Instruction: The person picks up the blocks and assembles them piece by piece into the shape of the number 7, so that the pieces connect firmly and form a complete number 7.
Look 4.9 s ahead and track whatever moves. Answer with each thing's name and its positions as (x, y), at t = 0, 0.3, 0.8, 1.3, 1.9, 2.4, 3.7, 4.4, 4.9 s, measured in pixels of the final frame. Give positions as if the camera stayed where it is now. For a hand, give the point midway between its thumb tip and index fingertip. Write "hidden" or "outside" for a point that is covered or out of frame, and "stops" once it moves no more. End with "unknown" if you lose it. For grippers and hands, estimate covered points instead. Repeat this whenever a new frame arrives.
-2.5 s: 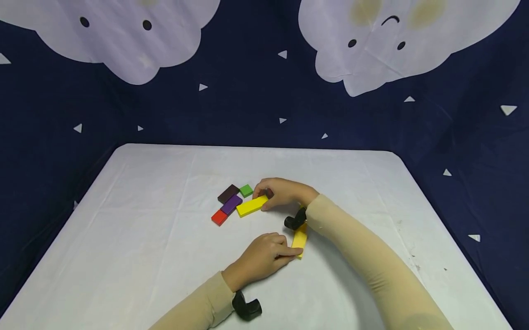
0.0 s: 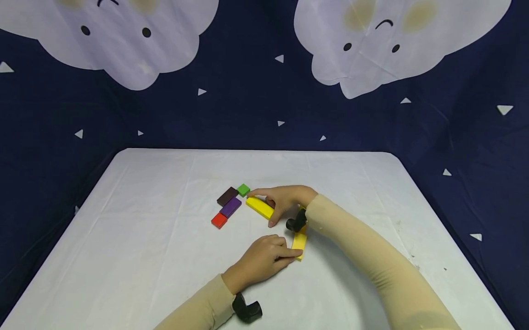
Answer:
long yellow block: (261, 208) (264, 204) (278, 186) (299, 176) (309, 182) (309, 182) (309, 187) stops
right hand: (258, 212) (261, 208) (274, 187) (296, 175) (307, 180) (308, 181) (306, 184) stops

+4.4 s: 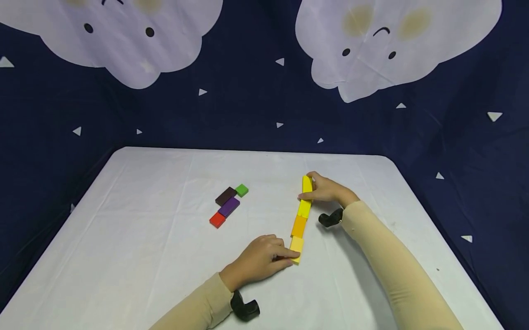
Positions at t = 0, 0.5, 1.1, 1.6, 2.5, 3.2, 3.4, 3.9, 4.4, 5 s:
small green block: (241, 191) (241, 191) (241, 191) (241, 191) (243, 190) (259, 181) (267, 177) (286, 168) (300, 166) (307, 169)
right hand: (304, 186) (302, 185) (271, 180) (250, 187) (242, 193) (258, 183) (266, 178) (286, 169) (301, 168) (307, 170)

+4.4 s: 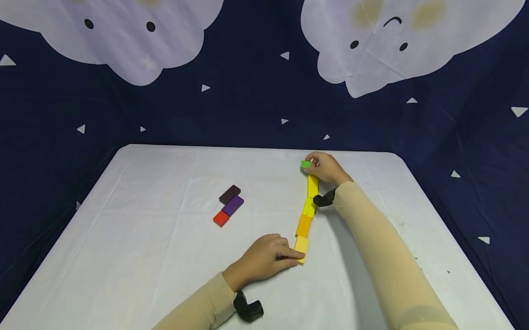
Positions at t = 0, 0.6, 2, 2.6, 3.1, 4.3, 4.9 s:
right hand: (306, 165) (312, 167) (313, 171) (312, 168) (285, 170) (238, 187) (234, 191)

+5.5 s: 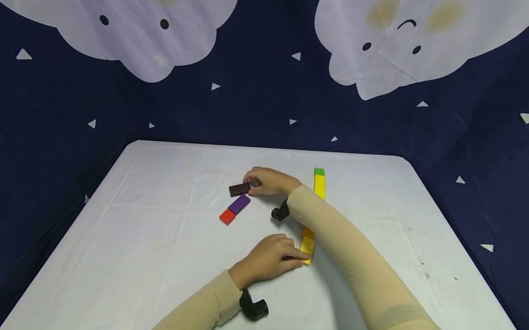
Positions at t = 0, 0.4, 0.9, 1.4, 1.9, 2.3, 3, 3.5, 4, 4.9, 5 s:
dark brown block: (240, 189) (241, 189) (247, 188) (258, 183) (283, 171) (298, 169) (305, 169) stops
right hand: (246, 189) (241, 189) (246, 189) (255, 183) (281, 171) (296, 169) (304, 170) (306, 170) (306, 170) (261, 180) (257, 183)

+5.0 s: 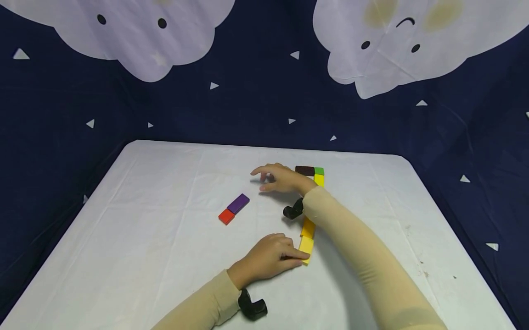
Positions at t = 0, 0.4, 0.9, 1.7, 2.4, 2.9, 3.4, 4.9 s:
purple block: (238, 204) (238, 204) (239, 203) (249, 196) (270, 176) (282, 172) (284, 169) (289, 168)
right hand: (256, 182) (244, 195) (237, 203) (246, 199) (267, 177) (279, 172) (282, 170) (288, 168)

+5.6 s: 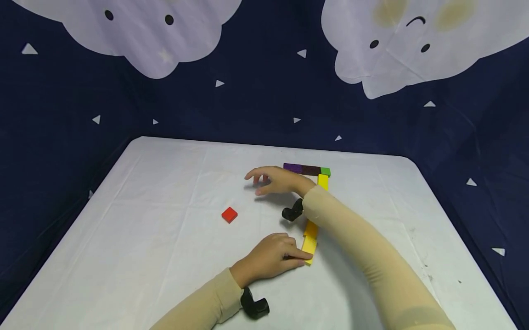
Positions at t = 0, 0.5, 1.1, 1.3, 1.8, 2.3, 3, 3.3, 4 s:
small red block: (230, 214) (230, 214) (230, 214) (230, 214) (229, 214) (233, 207) (263, 173) (270, 169) (274, 167)
right hand: (251, 187) (234, 207) (229, 214) (228, 215) (229, 216) (233, 210) (261, 175) (269, 171) (274, 169)

